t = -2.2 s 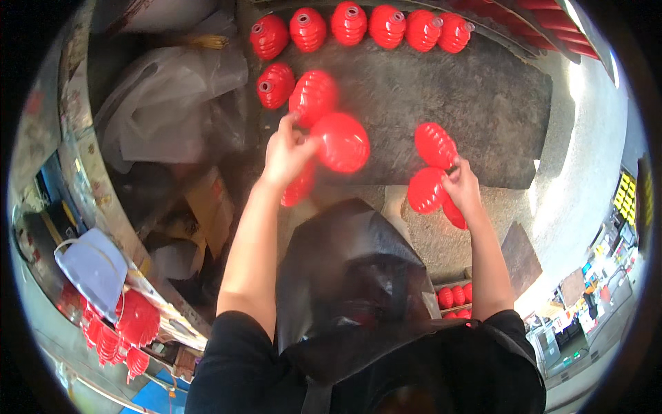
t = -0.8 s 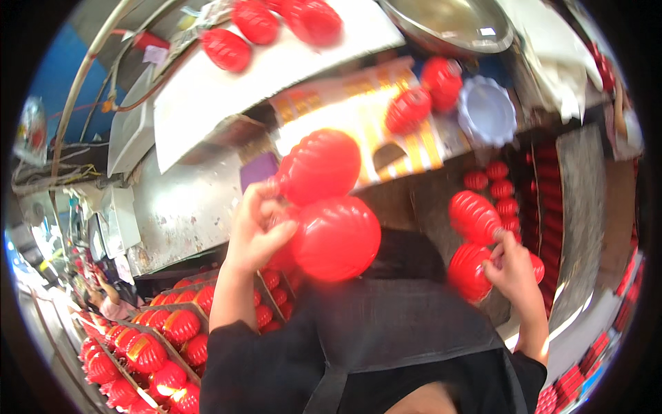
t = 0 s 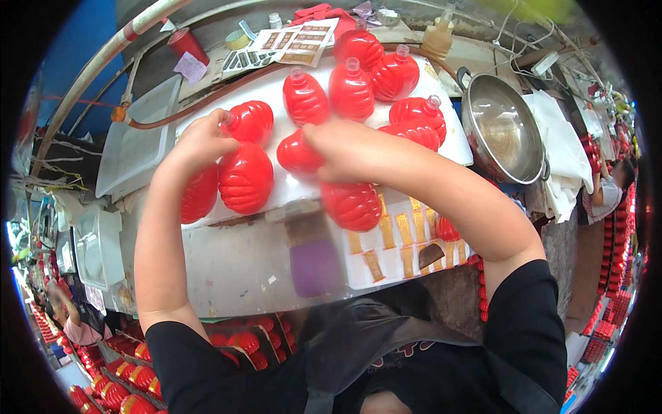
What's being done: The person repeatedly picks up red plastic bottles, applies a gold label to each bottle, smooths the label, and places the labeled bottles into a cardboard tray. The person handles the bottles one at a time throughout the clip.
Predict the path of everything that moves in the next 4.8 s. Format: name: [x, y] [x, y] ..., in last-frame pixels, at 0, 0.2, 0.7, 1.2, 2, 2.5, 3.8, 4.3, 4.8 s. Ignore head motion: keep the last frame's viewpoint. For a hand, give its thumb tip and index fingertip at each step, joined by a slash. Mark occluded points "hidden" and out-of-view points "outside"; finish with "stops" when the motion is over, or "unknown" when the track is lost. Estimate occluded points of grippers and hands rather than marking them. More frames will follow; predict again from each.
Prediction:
bunch of red plastic bottles: [234, 166] [237, 149] [244, 136] stops
bunch of red plastic bottles: [346, 171] [338, 155] [327, 133] [319, 127] [325, 108] stops
bunch of red plastic bottles: [481, 256] [481, 256] [481, 256] [481, 256] [481, 256] [481, 256] [476, 262] [474, 262] [468, 264]
bunch of red plastic bottles: [488, 290] [488, 290] [488, 290] [488, 290] [488, 290] [488, 290] [479, 297] [475, 311] [470, 311]
left hand: [231, 145]/[227, 123] [233, 134]/[234, 108] [243, 124]/[232, 100] [191, 130]/[189, 123] [457, 297]/[469, 289] [478, 273]/[485, 262] [482, 262]/[482, 257] [480, 270]/[488, 259] [479, 271]/[486, 256]
right hand: [325, 167]/[319, 144] [310, 147]/[303, 121] [318, 123]/[329, 116] [341, 88]/[340, 95] [461, 339]/[467, 333] [480, 319]/[484, 318] [483, 298]/[483, 300] [483, 311]/[491, 310] [480, 306]/[485, 308]

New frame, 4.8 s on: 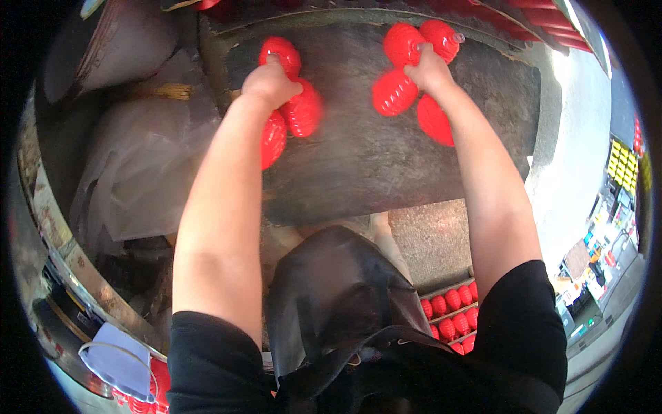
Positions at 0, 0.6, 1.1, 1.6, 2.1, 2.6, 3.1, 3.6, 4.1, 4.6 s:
bunch of red plastic bottles: [283, 103] [308, 243] [273, 368] [281, 411] outside [234, 412] [223, 409] stops
bunch of red plastic bottles: [410, 88] [447, 221] [472, 241] outside outside outside outside [227, 413] [232, 402] [235, 403]
left hand: [297, 88]/[269, 55] [325, 254]/[299, 238] [290, 403]/[246, 393] outside outside outside outside outside [252, 408]/[250, 406] outside
right hand: [406, 67]/[420, 48] [448, 215]/[453, 196] [468, 241]/[465, 215] outside outside outside outside outside outside/[247, 412] outside

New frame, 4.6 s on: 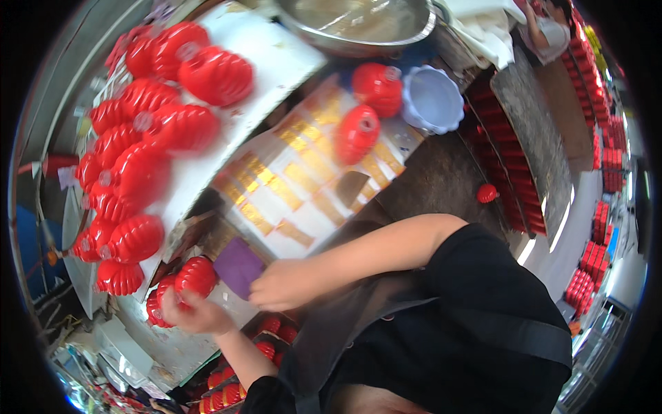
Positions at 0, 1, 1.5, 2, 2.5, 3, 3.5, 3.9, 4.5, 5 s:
red plastic bottle: [487, 194] [487, 194] [482, 195] [477, 195] [442, 213] [394, 248] [243, 329] [208, 318] [207, 325] [207, 325]
left hand: [186, 291]/[174, 288] [409, 155]/[412, 151] [403, 162]/[407, 153] [408, 162]/[414, 155] [412, 169]/[413, 159] [406, 264]/[400, 244] [238, 331]/[228, 332] [199, 323]/[192, 323] [318, 300]/[307, 287] [337, 286]/[329, 273]
right hand: [268, 309]/[265, 300] [474, 210]/[476, 208] [486, 199]/[490, 197] [478, 202]/[481, 201] [453, 219]/[456, 217] [406, 264]/[408, 259] [306, 315]/[292, 308] [397, 252]/[394, 242] [430, 239]/[428, 241] [435, 230]/[433, 230]

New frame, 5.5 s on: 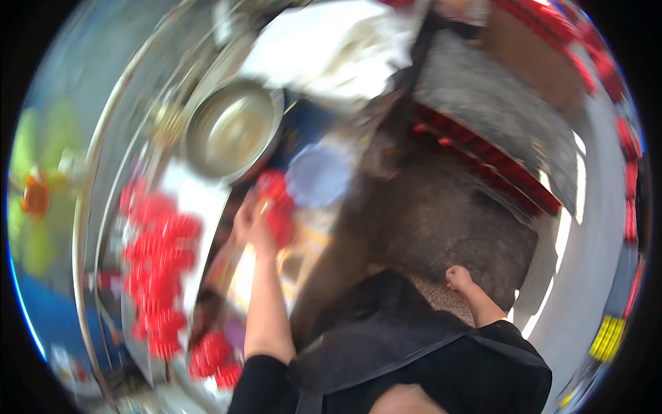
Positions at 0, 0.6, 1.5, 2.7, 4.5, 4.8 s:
red plastic bottle: [277, 225] [266, 230] [322, 303] [427, 273] [396, 267] [390, 257]
red plastic bottle: [272, 187] [277, 190] [360, 274] [475, 275] [430, 249] [420, 244]
left hand: [260, 203]/[253, 200] [268, 180]/[259, 180] [344, 266]/[339, 258] [458, 289]/[461, 278] [422, 277]/[426, 268] [411, 262]/[415, 253]
right hand: [447, 275]/[445, 275] [441, 343]/[439, 348] [440, 330]/[439, 328] [481, 264]/[471, 258] [426, 261]/[420, 262] [421, 256]/[417, 258]

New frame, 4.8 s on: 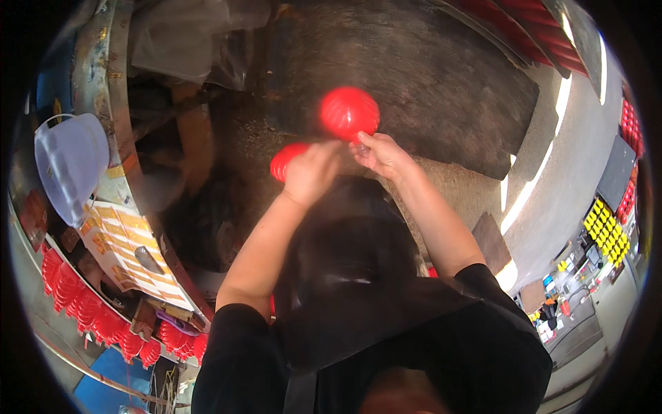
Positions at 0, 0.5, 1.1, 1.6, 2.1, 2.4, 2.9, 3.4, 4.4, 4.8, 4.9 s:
red plastic bottle: [291, 162] [312, 102] [303, 111] [307, 120] [305, 114] [308, 111] [308, 111] [308, 111] [308, 111] hidden hidden
red plastic bottle: [349, 114] [358, 111] [352, 107] [353, 108] [352, 103] [352, 99] [353, 99] [353, 99] [353, 99] hidden hidden
left hand: [334, 157]/[336, 141] [308, 91]/[309, 89] [290, 120]/[286, 125] [312, 138]/[301, 131] [318, 121]/[300, 121] [318, 131]/[306, 131] [294, 244]/[292, 241] [323, 295]/[326, 291] [300, 293]/[305, 286] [273, 317]/[276, 309] [265, 318]/[269, 312]
right hand: [358, 132]/[353, 135] [366, 126]/[363, 130] [357, 120]/[354, 126] [364, 121]/[364, 125] [366, 110]/[364, 118] [379, 95]/[372, 108] [417, 156]/[417, 161] [435, 130]/[433, 130] [319, 160]/[323, 156] [272, 151]/[272, 148] [243, 165]/[236, 148]

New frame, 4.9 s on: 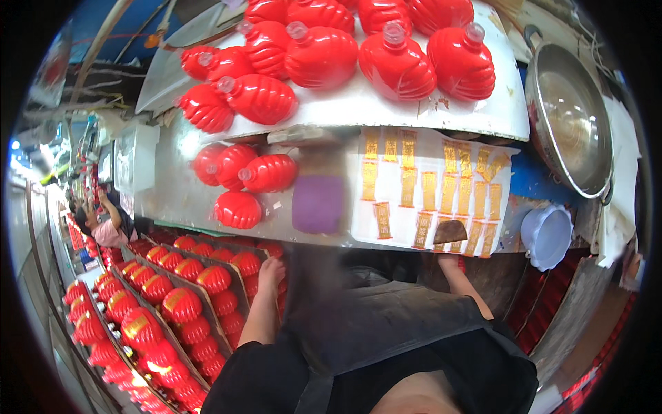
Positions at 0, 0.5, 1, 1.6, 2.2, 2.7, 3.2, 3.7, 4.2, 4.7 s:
red plastic bottle: [238, 209] [238, 209] [238, 209] [238, 209] [238, 209] [238, 209] [237, 212] [235, 205] [268, 259] [375, 228]
left hand: [276, 260]/[276, 257] [310, 236]/[306, 229] [298, 250]/[297, 247] [304, 261]/[312, 259] [260, 266]/[274, 260] [269, 257]/[287, 258] [255, 214]/[225, 220] [243, 214]/[220, 197] [245, 274]/[264, 234] [277, 216]/[276, 201]
right hand: [435, 237]/[442, 225] [406, 243]/[410, 237] [425, 281]/[429, 277] [427, 290]/[429, 288] [433, 251]/[435, 249] [408, 211]/[409, 208] [476, 258]/[476, 249] [345, 249]/[340, 236] [228, 231]/[244, 216] [422, 239]/[428, 239]

